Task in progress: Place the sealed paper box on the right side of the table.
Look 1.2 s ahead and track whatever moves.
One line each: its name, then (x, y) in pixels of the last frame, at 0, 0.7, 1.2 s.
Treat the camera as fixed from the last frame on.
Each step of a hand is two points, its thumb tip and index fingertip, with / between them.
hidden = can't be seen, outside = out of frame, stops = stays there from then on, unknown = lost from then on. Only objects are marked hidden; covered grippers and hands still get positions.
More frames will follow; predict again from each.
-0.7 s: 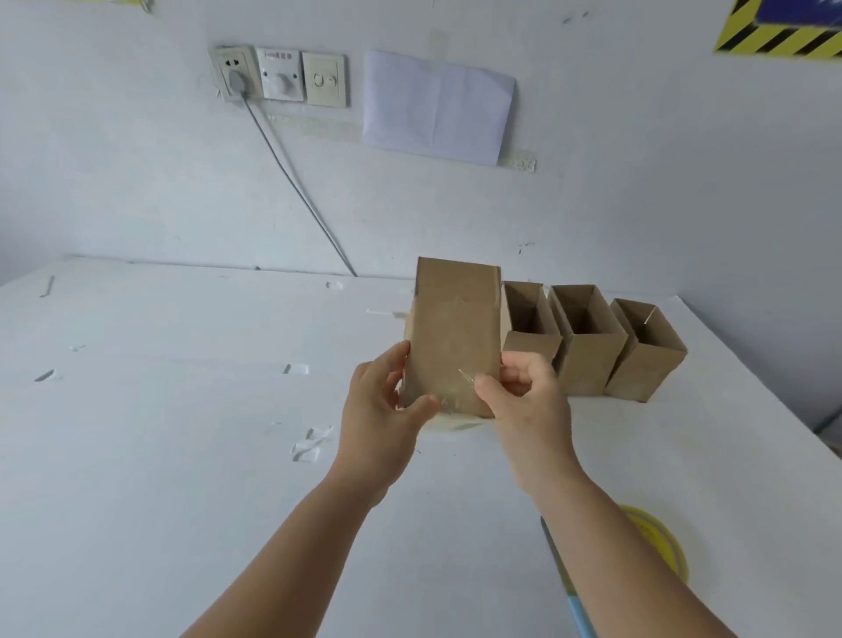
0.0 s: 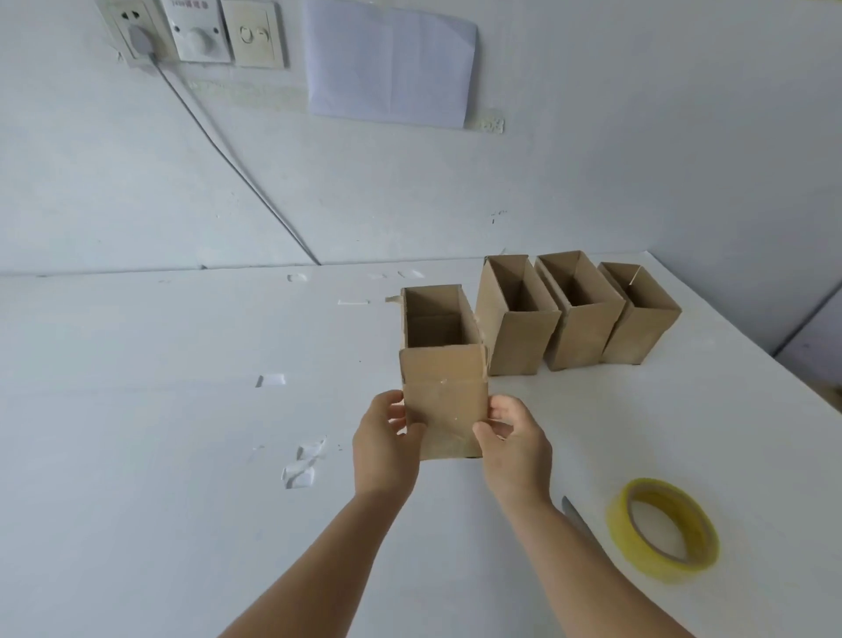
open-top brown cardboard box: (442, 374) (457, 316) (459, 314)
left hand: (415, 422)/(411, 395) (427, 351)/(433, 344) (443, 367)/(428, 340)
right hand: (480, 425)/(480, 403) (473, 378)/(490, 346) (481, 372)/(492, 342)

